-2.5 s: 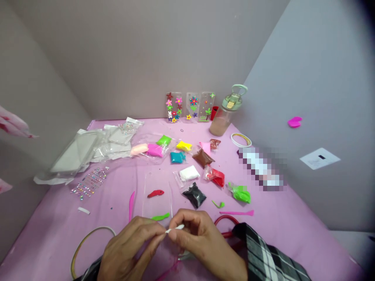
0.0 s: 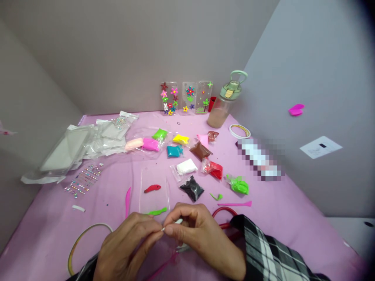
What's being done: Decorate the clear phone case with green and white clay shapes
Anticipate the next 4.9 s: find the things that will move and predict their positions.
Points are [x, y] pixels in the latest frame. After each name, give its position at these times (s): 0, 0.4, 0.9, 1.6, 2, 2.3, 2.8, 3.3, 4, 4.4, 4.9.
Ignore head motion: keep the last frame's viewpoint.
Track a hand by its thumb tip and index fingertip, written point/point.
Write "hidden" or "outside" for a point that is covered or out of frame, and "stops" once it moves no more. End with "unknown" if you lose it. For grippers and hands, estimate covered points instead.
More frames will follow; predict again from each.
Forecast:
left hand: [157, 232]/[163, 232] [163, 236]/[165, 233] [164, 238]/[165, 228] [159, 230]/[162, 224] [162, 234]/[164, 225] [159, 232]/[164, 228] [157, 231]/[163, 235] unknown
right hand: [158, 233]/[163, 234] [160, 231]/[164, 233] [161, 227]/[164, 233] [160, 231]/[164, 231] [158, 240]/[164, 235] [159, 233]/[167, 232] [160, 245]/[166, 236] [171, 257]/[175, 250] [162, 248]/[170, 245] stops

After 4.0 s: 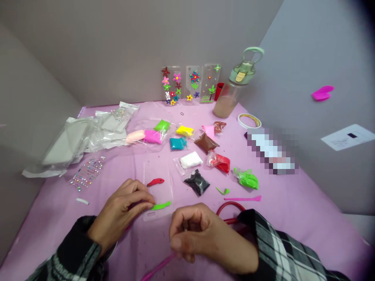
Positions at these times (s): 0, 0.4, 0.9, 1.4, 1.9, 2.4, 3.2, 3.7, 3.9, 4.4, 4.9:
left hand: [153, 199]/[155, 207] [154, 198]/[156, 204] [149, 196]/[150, 201] [154, 198]/[152, 202] [172, 228]/[172, 219] [164, 221]/[168, 219] [161, 218]/[170, 221] [164, 219]/[170, 219] [162, 218]/[168, 221] [148, 201]/[150, 204] [142, 198]/[139, 212]
right hand: [165, 251]/[175, 243] [168, 254]/[176, 245] [167, 251]/[174, 244] [167, 249]/[174, 242] [164, 220]/[171, 231] [166, 214]/[169, 229] [167, 216]/[171, 226] [166, 222]/[170, 226] [165, 222]/[168, 223] [166, 224]/[171, 228] [166, 223]/[171, 228]

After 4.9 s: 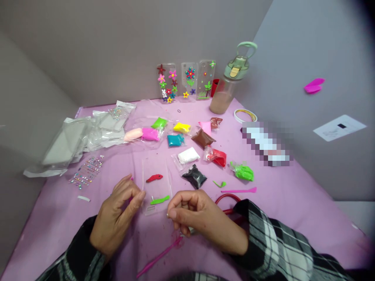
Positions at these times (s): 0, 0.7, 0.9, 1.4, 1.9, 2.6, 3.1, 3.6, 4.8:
left hand: [141, 192]/[139, 206] [140, 193]/[143, 199] [144, 195]/[148, 196] [150, 199]/[151, 203] [150, 198]/[152, 201] [150, 196]/[151, 196] stops
right hand: [164, 213]/[170, 219] [166, 215]/[171, 220] [165, 216]/[170, 221] [163, 216]/[170, 221] [162, 218]/[169, 222] [162, 218]/[170, 223] [162, 218]/[169, 222] [160, 222]/[157, 227] [159, 215]/[157, 217]

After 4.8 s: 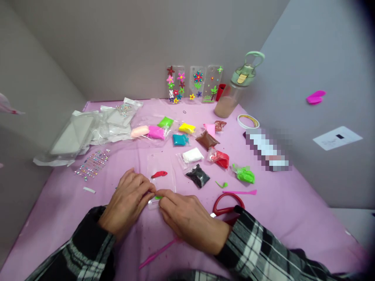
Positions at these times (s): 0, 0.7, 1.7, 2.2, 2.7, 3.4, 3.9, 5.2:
white clay piece: hidden hidden hidden [154, 197] [153, 196] [160, 198] [166, 199] [164, 198]
left hand: [153, 190]/[155, 194] [153, 192]/[155, 195] [152, 192]/[154, 196] [151, 190]/[154, 194] [154, 191]/[152, 192] [156, 189]/[152, 191] [164, 199]/[167, 194] [162, 197]/[165, 197]
right hand: [163, 210]/[161, 212] [164, 209]/[161, 211] [164, 209]/[162, 211] [164, 212]/[161, 214] [164, 212]/[160, 214] [163, 205]/[162, 209] [166, 194]/[169, 196] [163, 202]/[168, 201]

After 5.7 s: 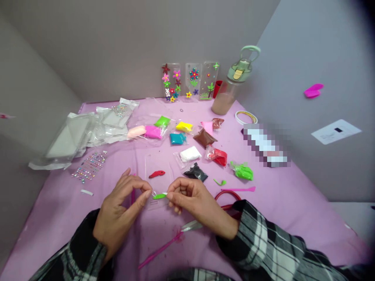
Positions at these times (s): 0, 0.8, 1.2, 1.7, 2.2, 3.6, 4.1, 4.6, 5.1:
white clay piece: [165, 194] [166, 195] [165, 198] [164, 203] [165, 201] [170, 191] hidden hidden hidden
left hand: [149, 191]/[150, 195] [147, 191]/[147, 201] [157, 200]/[162, 204] [162, 202]/[166, 202] [157, 200]/[163, 203] [152, 191]/[152, 198] [154, 191]/[159, 193] [154, 189]/[159, 191] [155, 188]/[159, 190]
right hand: [162, 196]/[168, 197] [165, 195]/[163, 198] [163, 201]/[164, 207] [163, 208]/[166, 206] [163, 207]/[167, 205] [169, 187]/[171, 201] [169, 188]/[170, 202] stops

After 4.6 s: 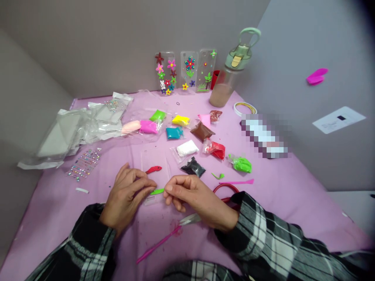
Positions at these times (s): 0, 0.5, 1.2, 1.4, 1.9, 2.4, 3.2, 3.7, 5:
left hand: [151, 185]/[156, 187] [152, 184]/[156, 185] [143, 180]/[148, 176] [143, 180]/[147, 176] [141, 181]/[147, 177] [141, 181]/[146, 178] [156, 192]/[157, 195] [153, 192]/[156, 195] [158, 197]/[160, 194]
right hand: [164, 185]/[166, 199] [163, 186]/[165, 200] [172, 194]/[154, 190] [168, 196]/[154, 191] [166, 196]/[154, 191] [162, 190]/[151, 181] [154, 191]/[151, 190] [154, 192]/[159, 204] [154, 194]/[160, 205]

